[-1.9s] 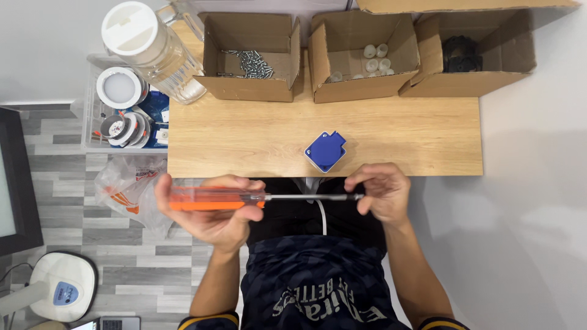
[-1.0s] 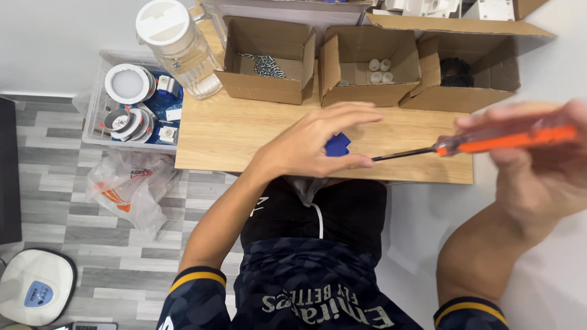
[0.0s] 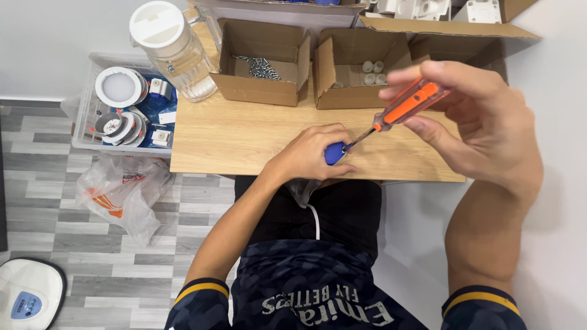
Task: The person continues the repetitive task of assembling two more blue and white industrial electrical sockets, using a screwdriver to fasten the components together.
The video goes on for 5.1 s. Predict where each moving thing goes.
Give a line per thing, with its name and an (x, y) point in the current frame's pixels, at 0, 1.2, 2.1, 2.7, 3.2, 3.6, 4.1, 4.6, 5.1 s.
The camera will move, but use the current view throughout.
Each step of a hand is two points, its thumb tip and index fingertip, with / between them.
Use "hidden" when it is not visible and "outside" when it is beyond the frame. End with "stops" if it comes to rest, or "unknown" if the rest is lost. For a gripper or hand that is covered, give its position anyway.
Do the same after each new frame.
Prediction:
right hand: (411, 121)/(429, 69) (375, 128)/(405, 54) (392, 123)/(403, 60) (391, 123)/(378, 69) (354, 97)/(392, 57) (396, 118)/(382, 51) (361, 107)/(379, 54) (400, 134)/(381, 73) (358, 116)/(387, 53)

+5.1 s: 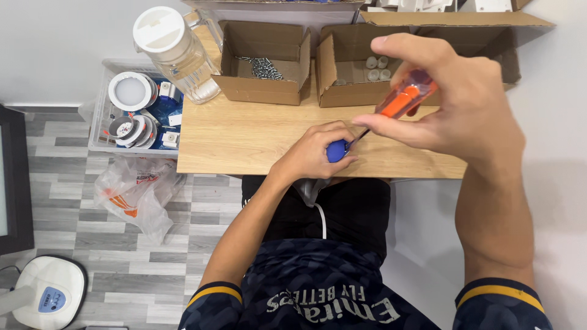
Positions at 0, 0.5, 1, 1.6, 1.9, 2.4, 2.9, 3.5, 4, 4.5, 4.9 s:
orange-handled screwdriver: (392, 108) (384, 117) (379, 115) (381, 108) (378, 110) (383, 103) (371, 110) (379, 97) (395, 100) (385, 42) (319, 54)
blue and white socket: (337, 151) (337, 151) (336, 150) (337, 150) (336, 150) (338, 151) (337, 153) (333, 156) (332, 155) (328, 135) (326, 134)
left hand: (357, 158)/(349, 147) (357, 157)/(351, 147) (357, 157)/(349, 146) (357, 156)/(349, 148) (358, 155)/(347, 146) (353, 154)/(348, 148) (349, 147)/(343, 139) (355, 165)/(343, 137) (352, 161)/(342, 138) (350, 145)/(334, 115) (347, 141)/(333, 113)
right hand: (355, 113)/(381, 47) (385, 127)/(366, 71) (369, 127)/(376, 76) (382, 123)/(382, 64) (373, 117)/(370, 70) (357, 112)/(385, 56) (349, 94)/(381, 54) (361, 103)/(369, 83) (374, 107)/(382, 90) (370, 50)/(380, 23) (311, 62)/(318, 40)

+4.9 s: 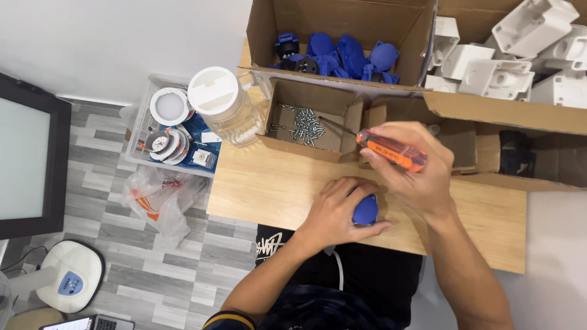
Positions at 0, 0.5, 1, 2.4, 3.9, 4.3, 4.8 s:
orange-handled screwdriver: (374, 142) (374, 143) (374, 144) (443, 180) (431, 254) (431, 259) (428, 268)
small silver screw: hidden hidden hidden (340, 128) (341, 227) (336, 229) (330, 237)
left hand: (387, 224)/(377, 191) (387, 219)/(378, 189) (387, 219)/(379, 188) (343, 133)/(341, 123) (341, 234)/(336, 228) (336, 234)/(332, 230) (327, 240)/(326, 239)
right hand: (363, 147)/(376, 129) (365, 146)/(376, 132) (367, 148)/(378, 133) (461, 189)/(470, 175) (458, 269)/(465, 253) (449, 277)/(467, 262) (447, 282)/(464, 269)

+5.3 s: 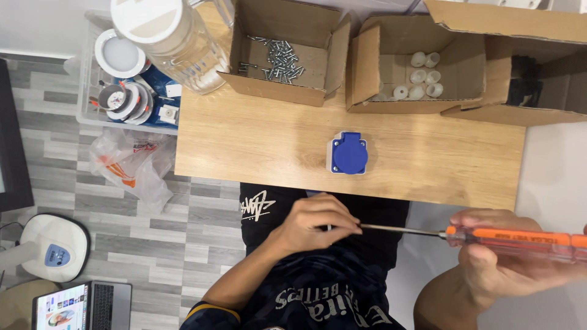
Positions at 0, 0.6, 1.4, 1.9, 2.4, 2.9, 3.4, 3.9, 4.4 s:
orange-handled screwdriver: (468, 236) (506, 256) (497, 165) (482, 143) (466, 142) (468, 153) (470, 171) (453, 162) (467, 169)
blue and white socket: (349, 154) (349, 154) (347, 171) stops
small silver screw: (359, 225) (387, 236) (382, 168) (379, 161) (379, 165) hidden hidden hidden hidden
left hand: (359, 232)/(358, 228) (383, 252)/(384, 235) (368, 202)/(368, 156) (375, 197)/(374, 155) (370, 200)/(375, 158) stops
right hand: (473, 243)/(581, 242) (545, 283)/(551, 240) (477, 162)/(507, 144) (441, 148)/outside (451, 164)/(578, 90) (406, 126)/(531, 94) (480, 188)/(496, 133) (456, 138)/(434, 142) (454, 184)/(485, 127)

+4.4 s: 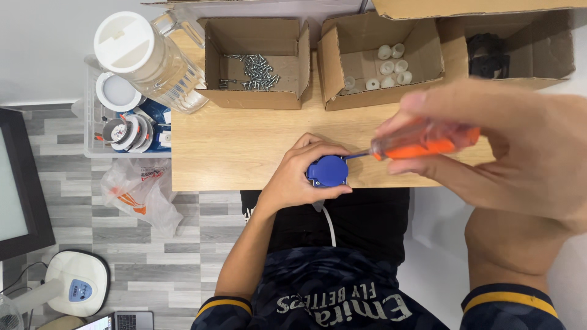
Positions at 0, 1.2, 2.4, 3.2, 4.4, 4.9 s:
orange-handled screwdriver: (404, 145) (394, 156) (394, 145) (399, 145) (397, 141) (394, 139)
right hand: (400, 161)/(405, 104) (357, 176)/(396, 121) (348, 135)/(380, 85) (410, 143)/(390, 124) (391, 153)/(394, 106) (343, 143)/(412, 91)

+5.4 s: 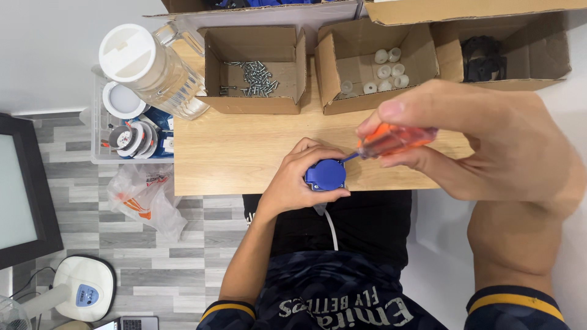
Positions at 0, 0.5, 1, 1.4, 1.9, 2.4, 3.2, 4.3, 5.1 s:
orange-handled screwdriver: (383, 143) (370, 143) (371, 143) (370, 148) (378, 138) (382, 150) (440, 143) (416, 162) (412, 157)
blue and white socket: (326, 175) (329, 178) (330, 177) (332, 178) (330, 177) (331, 174) (331, 173) (217, 185) (155, 140)
left hand: (350, 198)/(344, 158) (353, 197)/(341, 159) (354, 194)/(343, 157) (358, 188)/(339, 155) (357, 191)/(331, 156) (358, 186)/(333, 153) (360, 192)/(333, 150) (182, 190)/(208, 157) (142, 147)/(145, 140)
right hand: (401, 146)/(389, 112) (346, 155)/(370, 107) (367, 158)/(370, 110) (353, 166)/(371, 113) (354, 161)/(351, 136) (363, 180)/(362, 136) (453, 136)/(425, 114) (410, 132)/(398, 130) (409, 125)/(395, 124)

